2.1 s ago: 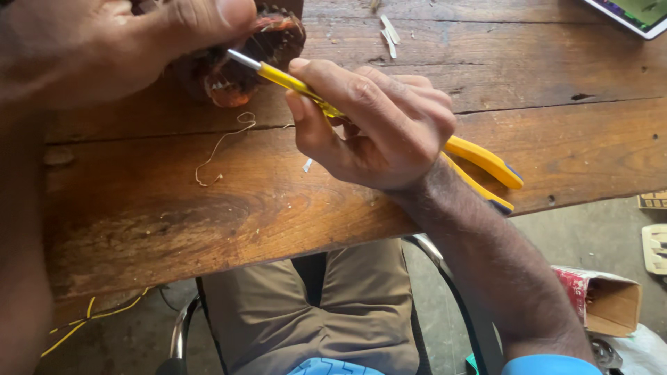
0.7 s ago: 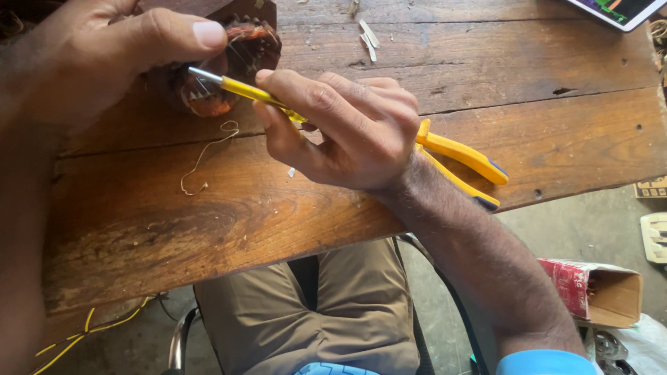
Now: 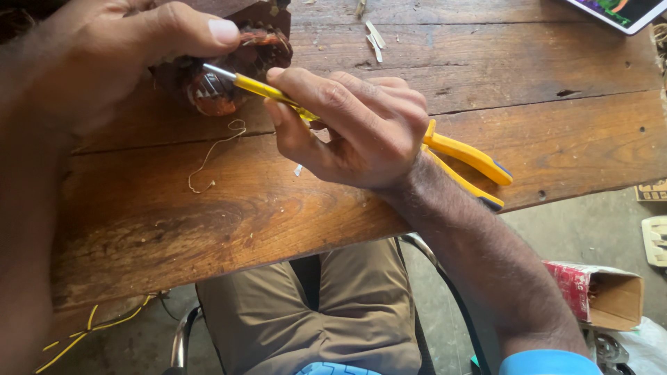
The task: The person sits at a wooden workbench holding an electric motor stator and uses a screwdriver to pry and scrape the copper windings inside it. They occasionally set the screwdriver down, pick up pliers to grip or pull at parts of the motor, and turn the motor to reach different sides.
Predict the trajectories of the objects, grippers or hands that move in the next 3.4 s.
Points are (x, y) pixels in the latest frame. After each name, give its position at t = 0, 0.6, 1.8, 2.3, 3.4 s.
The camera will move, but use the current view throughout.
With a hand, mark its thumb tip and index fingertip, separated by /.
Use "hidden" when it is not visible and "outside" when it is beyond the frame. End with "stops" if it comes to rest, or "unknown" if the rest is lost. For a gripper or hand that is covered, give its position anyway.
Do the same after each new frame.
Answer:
yellow screwdriver: (273, 95) (273, 95) (292, 89) (285, 90) (284, 89)
left hand: (221, 31)/(243, 44) (213, 26)/(236, 37) (225, 30)/(255, 43) (224, 35)/(257, 48) (219, 25)/(244, 36)
right hand: (274, 96)/(280, 73) (272, 99)/(278, 74) (286, 92)/(293, 69) stops

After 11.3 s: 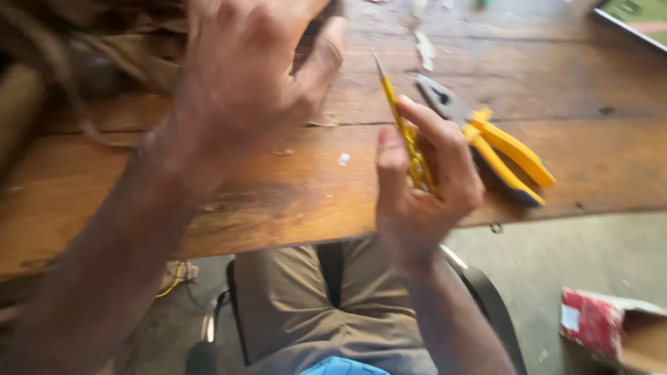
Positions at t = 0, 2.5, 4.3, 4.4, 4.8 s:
motor stator with copper windings: (311, 31) hidden hidden hidden (290, 35)
yellow screwdriver: (403, 130) (364, 91) (347, 85) (352, 86) (356, 86)
right hand: (391, 130)/(405, 111) (345, 80)/(343, 73) (334, 73)/(335, 65) (339, 80)/(341, 71) (346, 85)/(352, 73)

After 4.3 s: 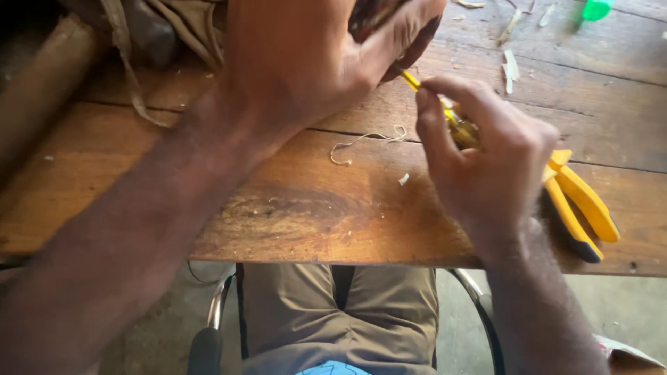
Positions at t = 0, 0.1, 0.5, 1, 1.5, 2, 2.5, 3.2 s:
motor stator with copper windings: hidden hidden (390, 38) (393, 51) (401, 54) (392, 54) (395, 67) (406, 63)
right hand: (427, 88)/(428, 79) (428, 97)/(432, 87) (430, 101)/(441, 89) (426, 99)/(438, 85) (425, 96)/(433, 83) (422, 93)/(430, 70) (406, 98)/(410, 77) (428, 91)/(429, 70)

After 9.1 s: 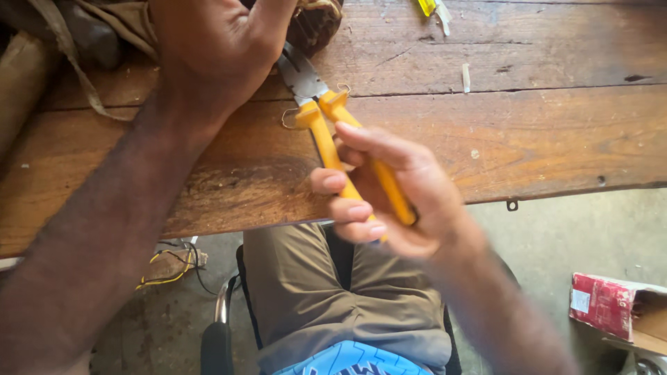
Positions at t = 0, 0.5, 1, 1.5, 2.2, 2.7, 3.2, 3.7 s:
yellow-handled pliers: (327, 117) (335, 122) (463, 85) (428, 60) stops
right hand: (353, 124)/(349, 154) (373, 140)/(356, 180) (443, 132)/(465, 118) (438, 78)/(451, 59) (434, 88)/(446, 69) (431, 89)/(445, 71) (422, 95)/(437, 78) (417, 96)/(437, 83)

